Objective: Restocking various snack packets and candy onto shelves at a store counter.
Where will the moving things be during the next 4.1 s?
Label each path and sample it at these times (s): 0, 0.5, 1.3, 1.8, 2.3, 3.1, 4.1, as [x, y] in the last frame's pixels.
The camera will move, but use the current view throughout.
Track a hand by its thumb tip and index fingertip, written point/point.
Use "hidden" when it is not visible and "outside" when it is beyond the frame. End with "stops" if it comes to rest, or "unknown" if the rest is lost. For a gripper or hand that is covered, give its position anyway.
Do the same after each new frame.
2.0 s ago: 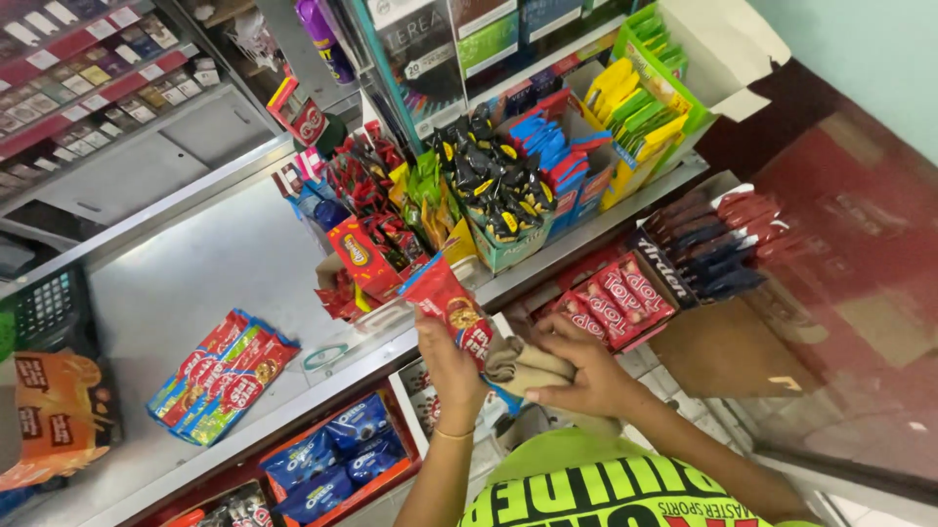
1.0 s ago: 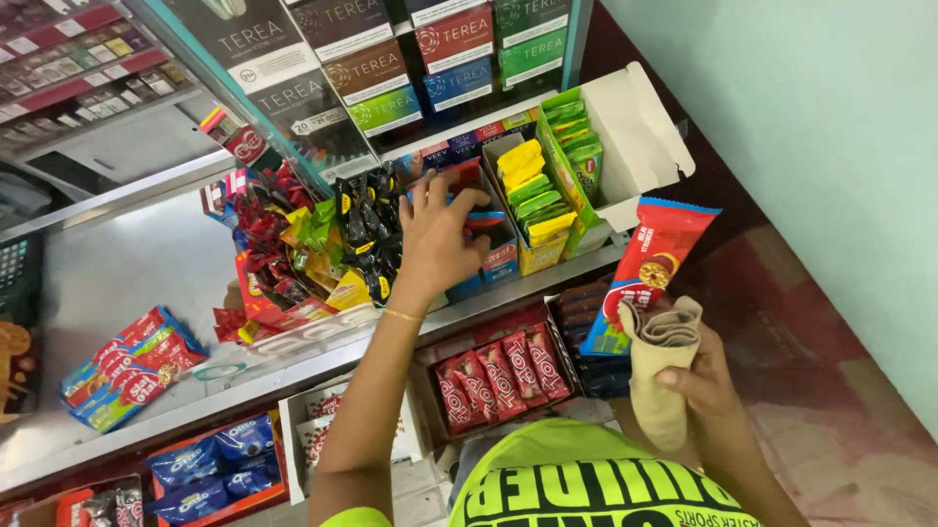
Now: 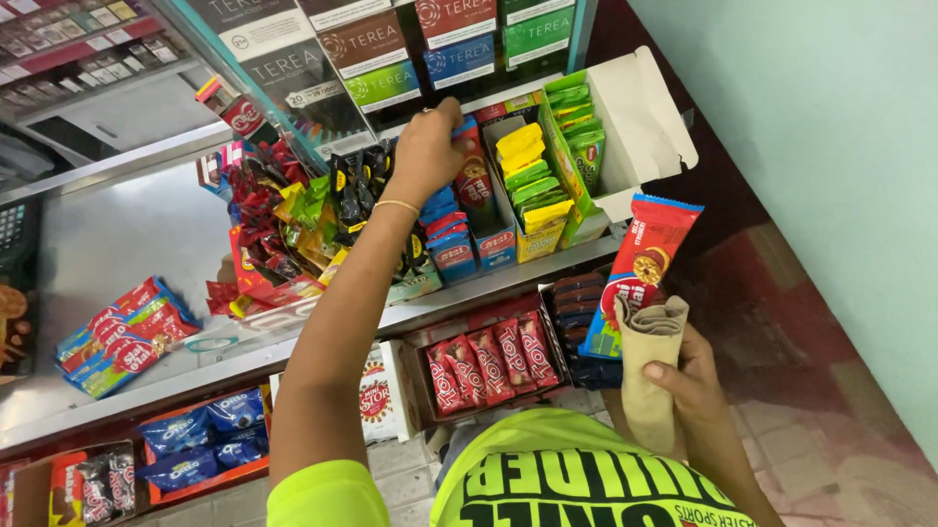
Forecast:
rolled beige cloth: [649, 369] [648, 371] [649, 374] [650, 372] [661, 367] [545, 396] [367, 338]
red and blue Slai O'lai packet: [640, 274] [638, 277] [639, 277] [639, 276] [642, 268] [431, 294] [311, 405]
bunch of red and blue Slai O'lai packets: [473, 173] [472, 181] [477, 181] [475, 172] [463, 150] stops
left hand: [466, 147]/[458, 128] [455, 134]/[459, 121] [474, 128]/[480, 118] [455, 136]/[468, 109] [503, 141]/[503, 143] [381, 270]/[423, 232] [295, 393]/[272, 353]
right hand: [645, 372]/[648, 335] [647, 372]/[646, 320] [649, 371]/[645, 323] [650, 368]/[644, 321] [668, 363]/[661, 322] [524, 411]/[525, 365] [352, 316]/[365, 305]

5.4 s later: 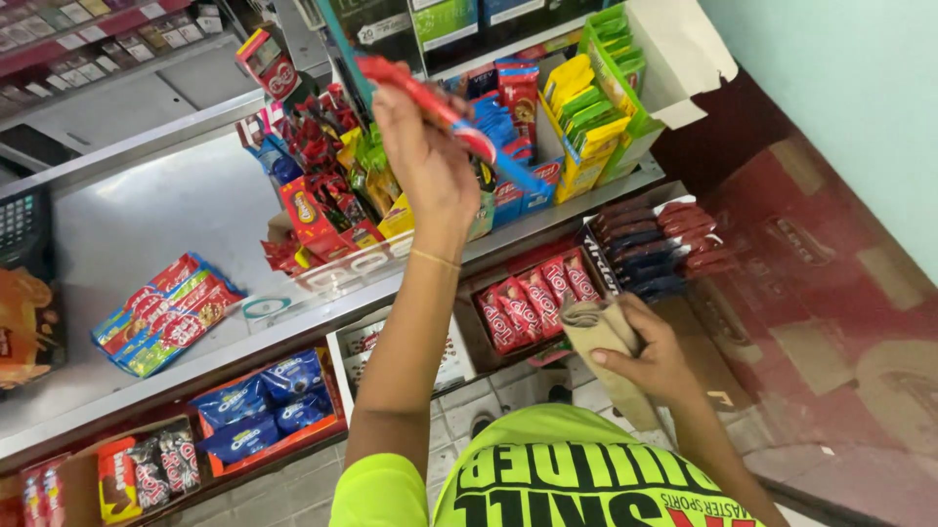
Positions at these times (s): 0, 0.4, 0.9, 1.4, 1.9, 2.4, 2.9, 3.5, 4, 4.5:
rolled beige cloth: [610, 354] [695, 307] [719, 270] [739, 261] [746, 266] [723, 259] [634, 298] [630, 331] [563, 310] [586, 240]
red and blue Slai O'lai packet: [454, 124] [483, 28] [508, 41] [526, 102] [538, 130] [537, 116] stops
red and blue Slai O'lai packet: [182, 325] [182, 325] [182, 325] [182, 325] [182, 325] [182, 325] [192, 322] [201, 313] [295, 318] [562, 237]
left hand: [388, 95]/[406, 65] outside [498, 18]/outside [507, 74]/[506, 64] [508, 83]/[517, 78] [317, 164]/[308, 162] [194, 345]/[186, 318] [207, 312]/[194, 319] [213, 326]/[258, 279] [506, 228]/[548, 216]
right hand: [594, 359]/[594, 320] [690, 305]/[694, 271] [715, 267]/[708, 228] [737, 257]/[730, 216] [742, 264]/[735, 226] [732, 253]/[711, 220] [639, 292]/[633, 251] [627, 329]/[634, 287] [550, 324]/[559, 286] [573, 257]/[586, 201]

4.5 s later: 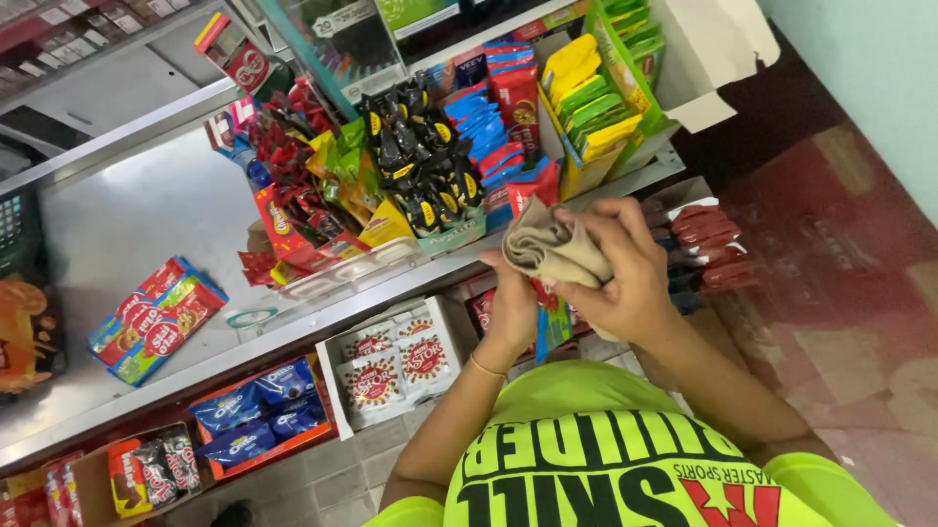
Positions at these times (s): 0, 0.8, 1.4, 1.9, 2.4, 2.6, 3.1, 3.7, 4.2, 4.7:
rolled beige cloth: [560, 258] [591, 293] [622, 283] [526, 331] [624, 345] [646, 341] [662, 322] [664, 309] [666, 308] [607, 301]
red and blue Slai O'lai packet: [542, 242] [513, 233] [483, 290] [429, 268] [444, 69] [479, 38] [506, 100] [517, 131] [530, 118] [494, 109]
left hand: [478, 237]/[530, 215] [463, 228]/[514, 210] [444, 242]/[465, 210] [365, 216]/[414, 196] [356, 4]/outside outside [491, 75]/[492, 45] [496, 82]/[503, 78] [497, 92]/[516, 60] [123, 285]/[116, 275]
right hand: [546, 275]/[561, 215] [592, 326]/[598, 278] [631, 282]/[616, 241] [498, 341]/[498, 301] [619, 340]/[621, 299] [643, 336]/[647, 290] [657, 321]/[658, 274] [658, 312]/[656, 259] [665, 308]/[659, 258] [600, 302]/[596, 255]

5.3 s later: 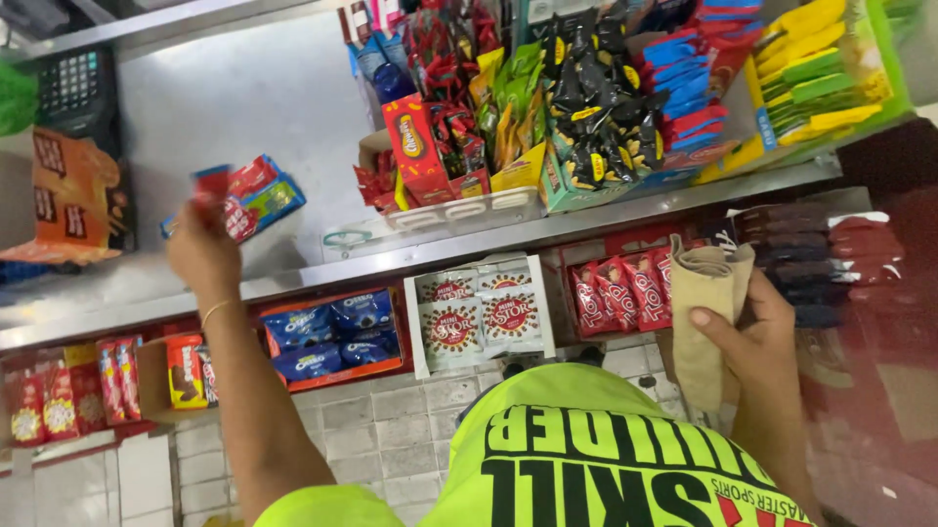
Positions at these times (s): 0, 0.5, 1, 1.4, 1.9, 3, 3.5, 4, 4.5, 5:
rolled beige cloth: [703, 322] [669, 308] [735, 248] [717, 269] [766, 349] [767, 332] [811, 334] [832, 327] [799, 302] [668, 317]
red and blue Slai O'lai packet: [210, 198] [505, 236] [690, 299] [676, 191] [698, 198] outside [724, 32] [685, 81] [723, 79] [723, 79]
red and blue Slai O'lai packet: hidden [244, 244] [244, 244] [244, 244] [244, 244] [244, 244] [244, 244] [244, 244] [244, 244] [232, 226]
left hand: [212, 215]/[208, 208] [423, 198]/[471, 169] [675, 247]/[698, 204] [616, 178]/[629, 138] [625, 148]/[642, 107] outside [700, 7]/outside [654, 58]/[651, 38] [301, 139]/[290, 151] [231, 253]/[213, 221]
right hand: [698, 319]/[712, 264] [646, 324]/[669, 265] [703, 249]/[759, 207] [688, 285]/[724, 244] [733, 348]/[745, 315] [773, 323]/[772, 272] [814, 324]/[814, 291] [827, 311]/[835, 277] [818, 293]/[804, 257] [674, 306]/[668, 264]

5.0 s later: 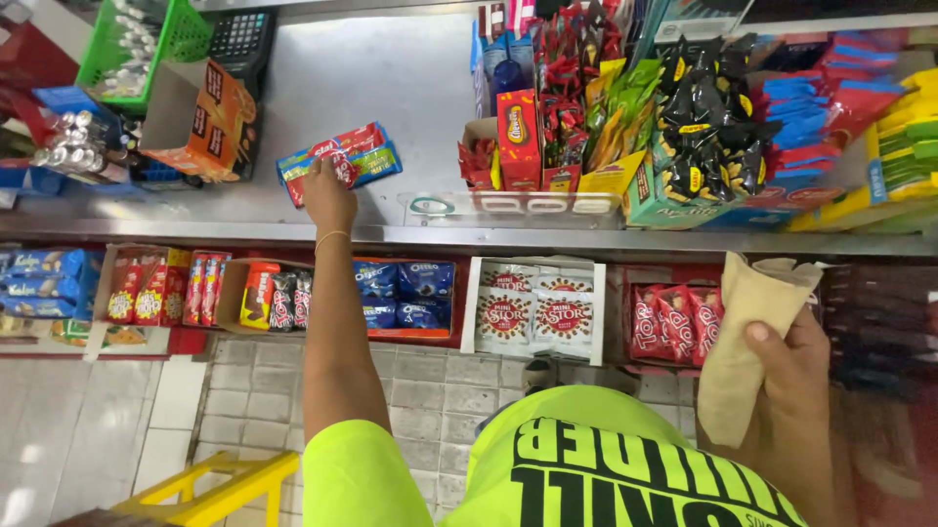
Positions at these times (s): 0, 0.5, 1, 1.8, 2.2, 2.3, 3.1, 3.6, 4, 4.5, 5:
rolled beige cloth: [744, 344] [765, 397] [737, 347] [792, 388] [854, 361] [930, 356] outside outside outside [889, 341] [793, 310]
red and blue Slai O'lai packet: [343, 167] [346, 166] [461, 199] [707, 184] [778, 220] [842, 214] outside [920, 65] [818, 118] [853, 99] [853, 99]
red and blue Slai O'lai packet: hidden hidden [339, 154] [339, 154] [339, 154] [339, 154] [339, 154] [339, 154] [339, 154] [339, 154] [347, 128]
left hand: [335, 190]/[328, 159] [348, 173]/[337, 168] [442, 170]/[468, 178] [678, 152]/[730, 140] [782, 193]/[775, 132] [752, 149]/[753, 106] [883, 129]/outside [842, 52]/outside [806, 105]/[849, 41] [831, 69]/[900, 15] [315, 129]/[313, 124]
right hand: [754, 333]/[757, 292] [770, 377]/[791, 364] [725, 339]/[755, 295] [791, 404]/[798, 357] [869, 367]/[890, 314] [921, 363]/outside outside outside [935, 401]/outside [867, 358]/[884, 298] [783, 322]/[805, 272]

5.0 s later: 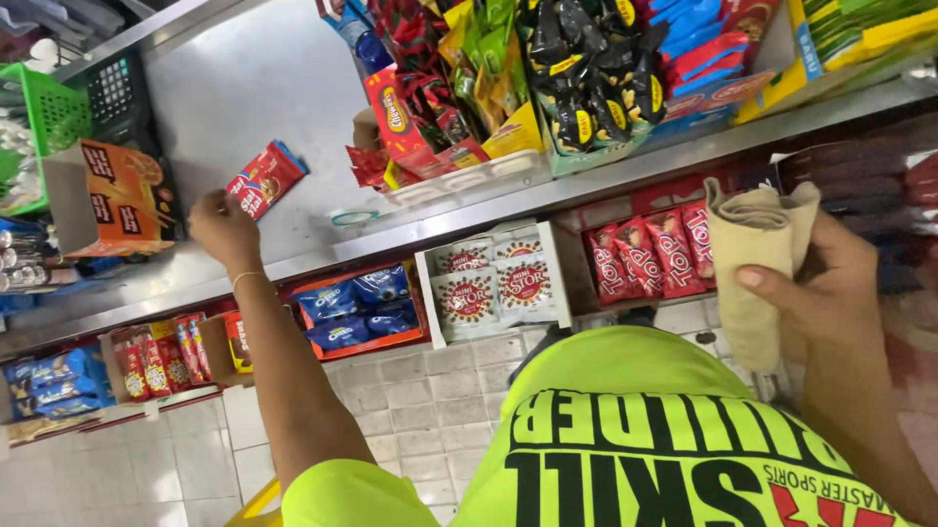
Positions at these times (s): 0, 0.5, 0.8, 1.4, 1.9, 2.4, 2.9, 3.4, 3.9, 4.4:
rolled beige cloth: [755, 266] [692, 310] [679, 316] [617, 303] [674, 235] [802, 329] [818, 263] [821, 294] outside outside
red and blue Slai O'lai packet: [261, 184] [260, 204] [291, 207] [354, 243] [623, 287] [599, 169] [695, 253] [681, 28] outside [720, 29]
left hand: [229, 200]/[225, 196] [273, 205]/[257, 201] [295, 216]/[275, 202] [320, 242]/[304, 211] [588, 255]/[643, 183] [588, 151]/[596, 102] [687, 209]/[671, 149] outside outside [729, 14]/outside
right hand: [747, 284]/[760, 220] [678, 322]/[705, 269] [666, 325]/[689, 285] [594, 314]/[616, 259] [641, 241]/[696, 197] [779, 346]/[765, 295] [775, 266]/[788, 202] [819, 295]/[813, 226] outside outside

